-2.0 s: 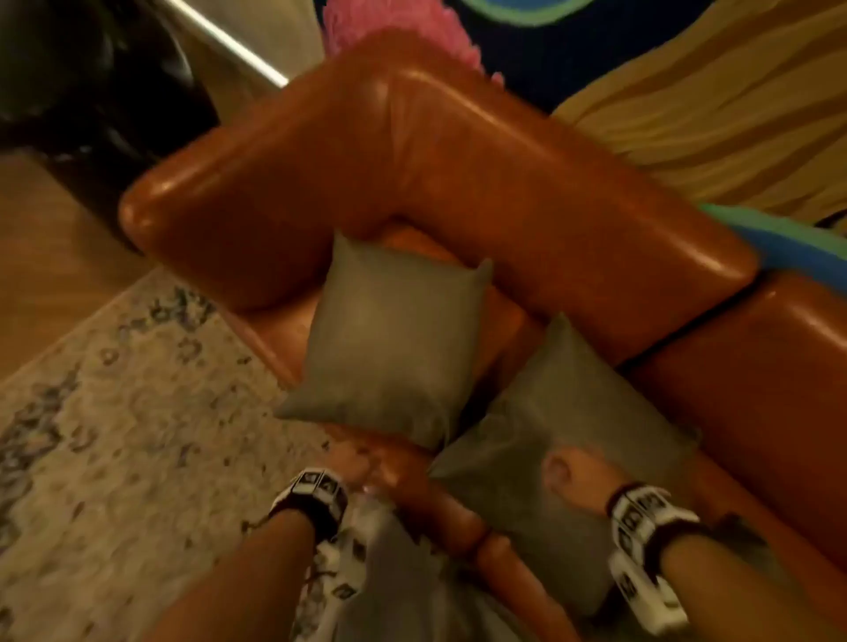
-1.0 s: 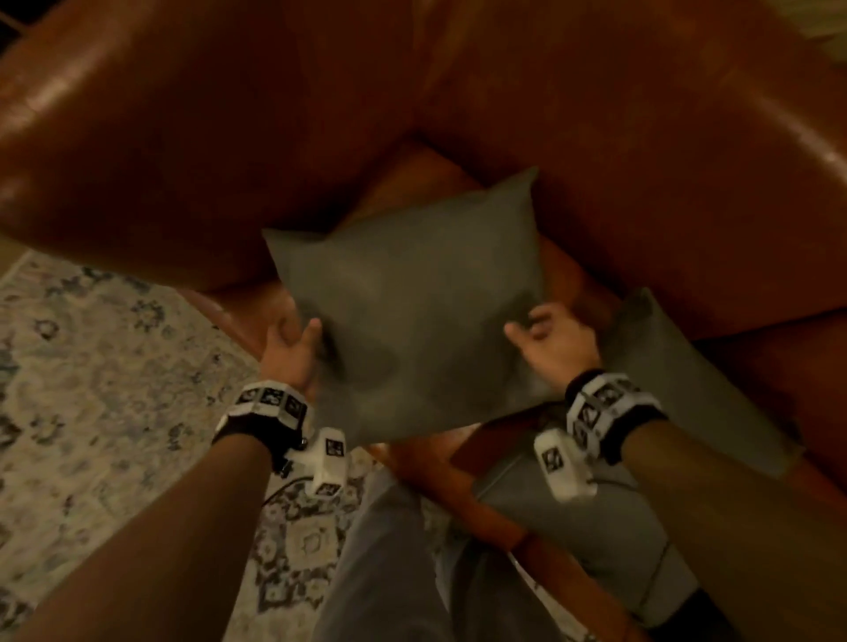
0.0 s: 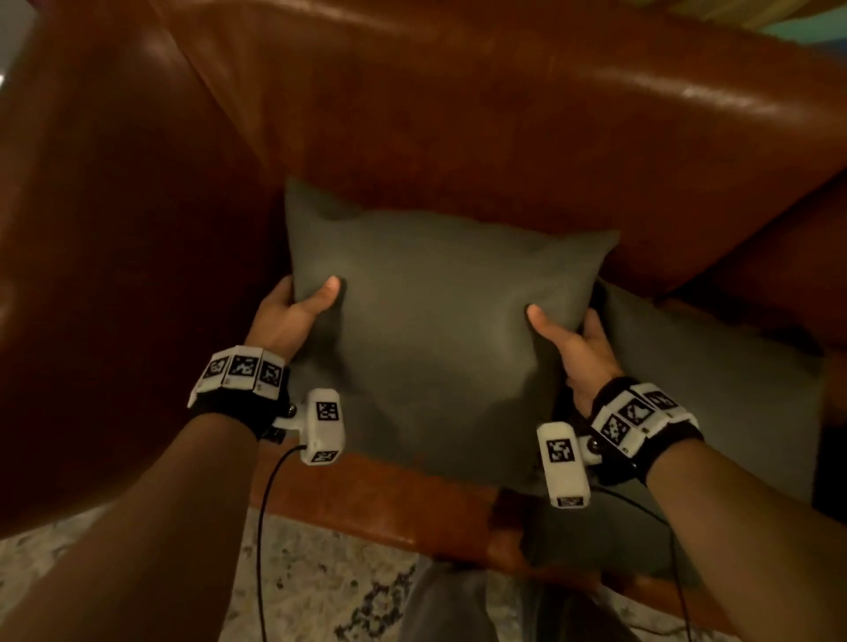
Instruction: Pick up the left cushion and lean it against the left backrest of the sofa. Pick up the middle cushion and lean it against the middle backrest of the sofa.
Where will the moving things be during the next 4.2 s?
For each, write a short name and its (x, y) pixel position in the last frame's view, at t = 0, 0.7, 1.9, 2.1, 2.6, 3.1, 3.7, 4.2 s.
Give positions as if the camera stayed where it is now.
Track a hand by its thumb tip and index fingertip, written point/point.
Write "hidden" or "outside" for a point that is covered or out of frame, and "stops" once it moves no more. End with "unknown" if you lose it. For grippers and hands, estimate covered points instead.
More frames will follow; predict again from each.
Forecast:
gray square cushion: (439, 338) (478, 246) (538, 279) stops
gray square cushion: (695, 424) (695, 424) (695, 424) (671, 448) (697, 474) (705, 458) (766, 324) (787, 334)
left hand: (335, 278)/(325, 273) (347, 191)/(343, 192) (646, 437)/(586, 408) (636, 518)/(575, 507) (680, 462)/(617, 425) (679, 395)/(608, 380) (727, 294)/(628, 271) (681, 348)/(636, 348)
right hand: (525, 309)/(558, 295) (592, 294)/(633, 263) (762, 569)/(764, 593) outside (839, 547)/(832, 543) outside outside outside

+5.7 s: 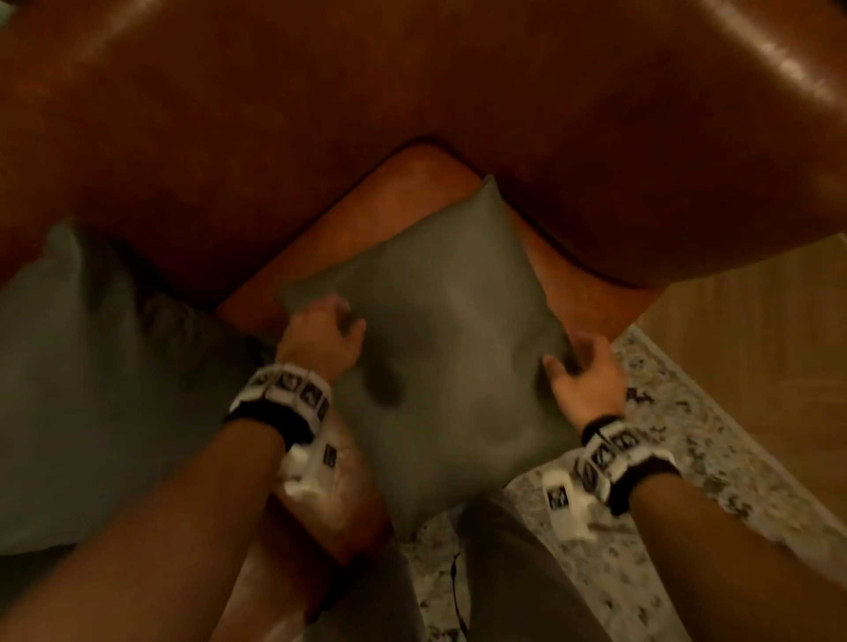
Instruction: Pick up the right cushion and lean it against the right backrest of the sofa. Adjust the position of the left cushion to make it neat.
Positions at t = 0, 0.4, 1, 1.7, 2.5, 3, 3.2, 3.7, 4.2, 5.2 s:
gray square cushion: (443, 357) (445, 365) (433, 368) (289, 173) (318, 175) stops
left hand: (362, 322)/(346, 312) (361, 326)/(328, 288) (316, 352)/(302, 362) (168, 252)/(120, 254) (204, 436)/(205, 438) outside outside outside outside outside
right hand: (545, 356)/(569, 339) (531, 354)/(565, 334) (512, 288)/(544, 283) (352, 92)/(389, 38) (411, 319)/(389, 325) (72, 589)/(60, 582) outside outside outside (52, 610)/(43, 606)

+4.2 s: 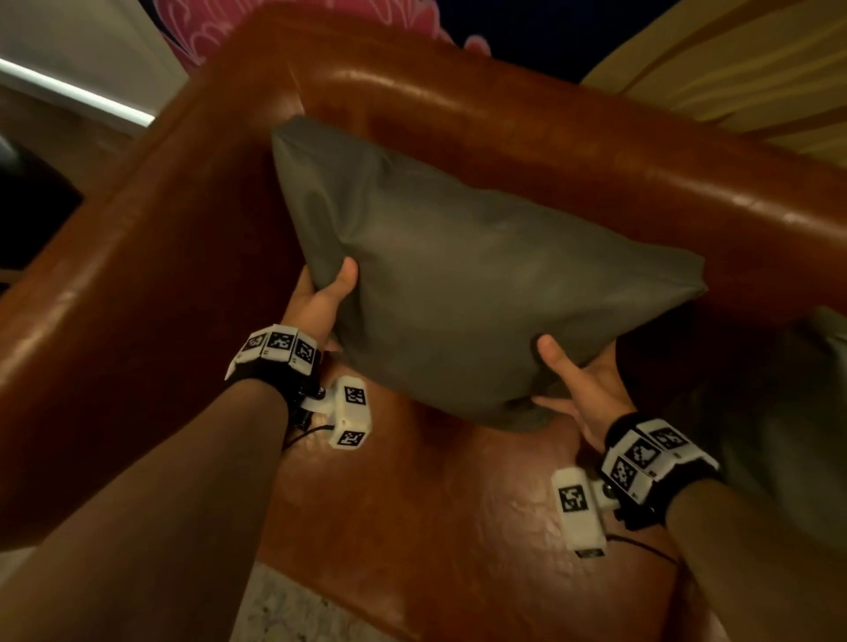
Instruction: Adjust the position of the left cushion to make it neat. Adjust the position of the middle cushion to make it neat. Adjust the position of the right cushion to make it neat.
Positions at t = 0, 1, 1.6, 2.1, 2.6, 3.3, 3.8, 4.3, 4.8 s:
gray square cushion: (463, 285) (443, 301) (443, 301) (443, 301) (443, 301) (443, 301) (443, 301) hidden hidden
gray square cushion: (787, 424) (787, 424) (840, 463) outside outside (823, 448) stops
left hand: (359, 252)/(335, 249) (453, 464)/(463, 461) outside/(784, 378) outside/(796, 393) outside/(804, 386) (727, 568)/(715, 562) outside outside outside
right hand: (534, 336)/(578, 307) (695, 563)/(692, 550) outside outside outside outside outside outside outside

